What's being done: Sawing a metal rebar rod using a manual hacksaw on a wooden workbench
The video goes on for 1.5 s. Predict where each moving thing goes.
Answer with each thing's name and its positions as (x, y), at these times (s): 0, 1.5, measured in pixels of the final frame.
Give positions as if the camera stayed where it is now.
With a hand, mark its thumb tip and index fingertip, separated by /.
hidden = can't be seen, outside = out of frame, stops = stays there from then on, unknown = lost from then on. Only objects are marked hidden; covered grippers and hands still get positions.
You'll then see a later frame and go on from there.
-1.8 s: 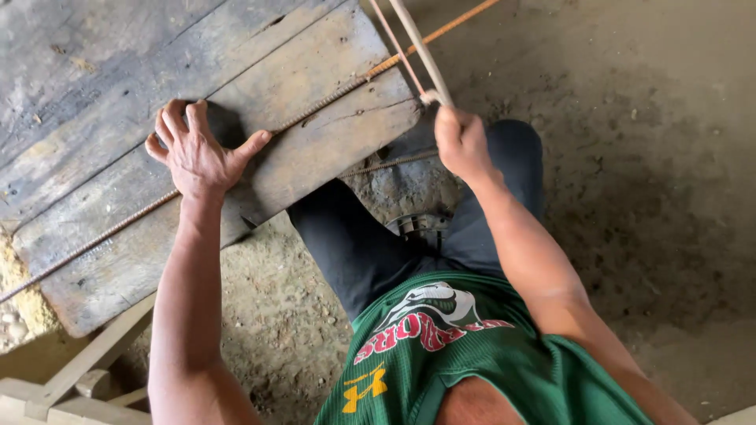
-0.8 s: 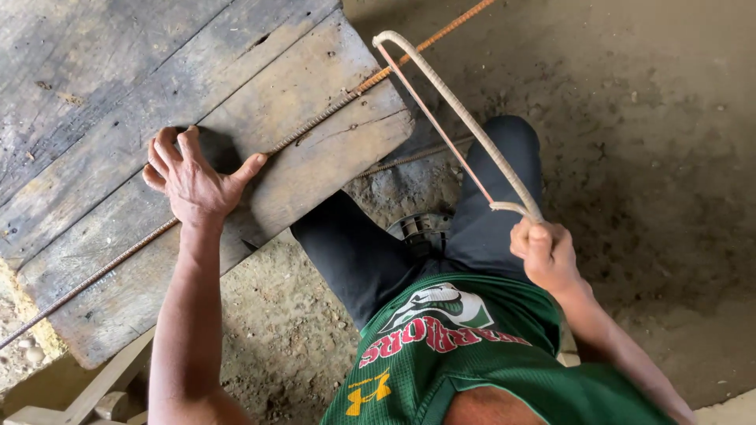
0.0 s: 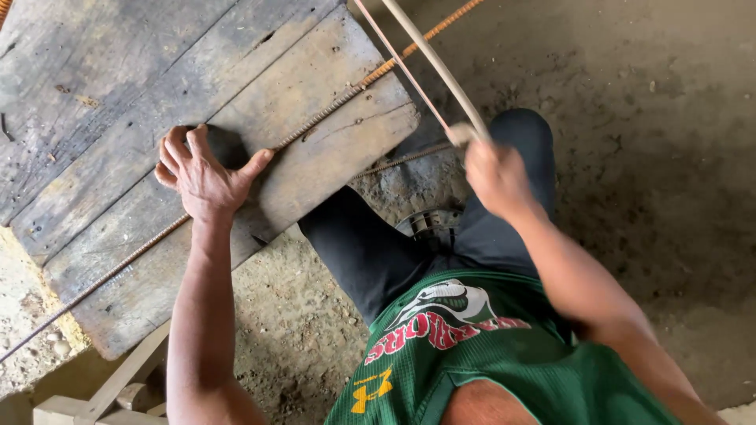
right hand: (491, 179)/(482, 200) (466, 140)/(470, 170)

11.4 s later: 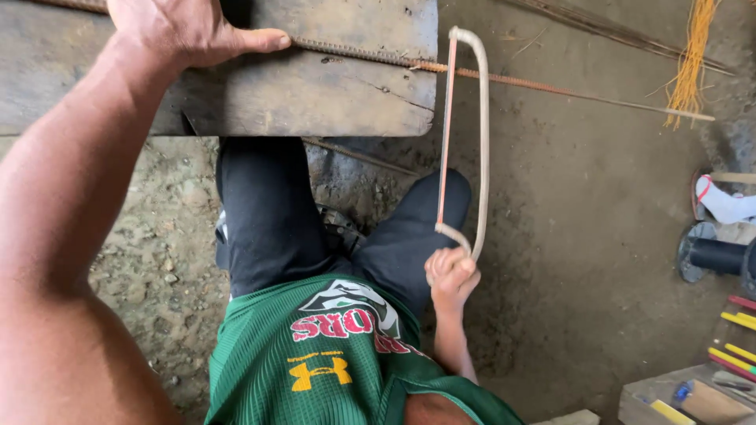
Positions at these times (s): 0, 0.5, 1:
hacksaw with bent metal frame: (483, 148) (495, 79) (462, 118)
right hand: (468, 253)/(451, 261) (475, 141)/(451, 149) (451, 221)/(449, 218)

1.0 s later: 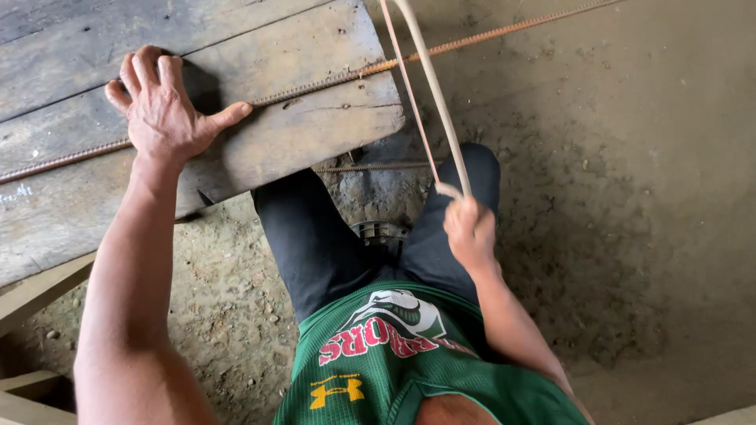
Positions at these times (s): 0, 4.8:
hacksaw with bent metal frame: (437, 94) (460, 40)
right hand: (465, 197)/(463, 195) (477, 109)/(468, 129)

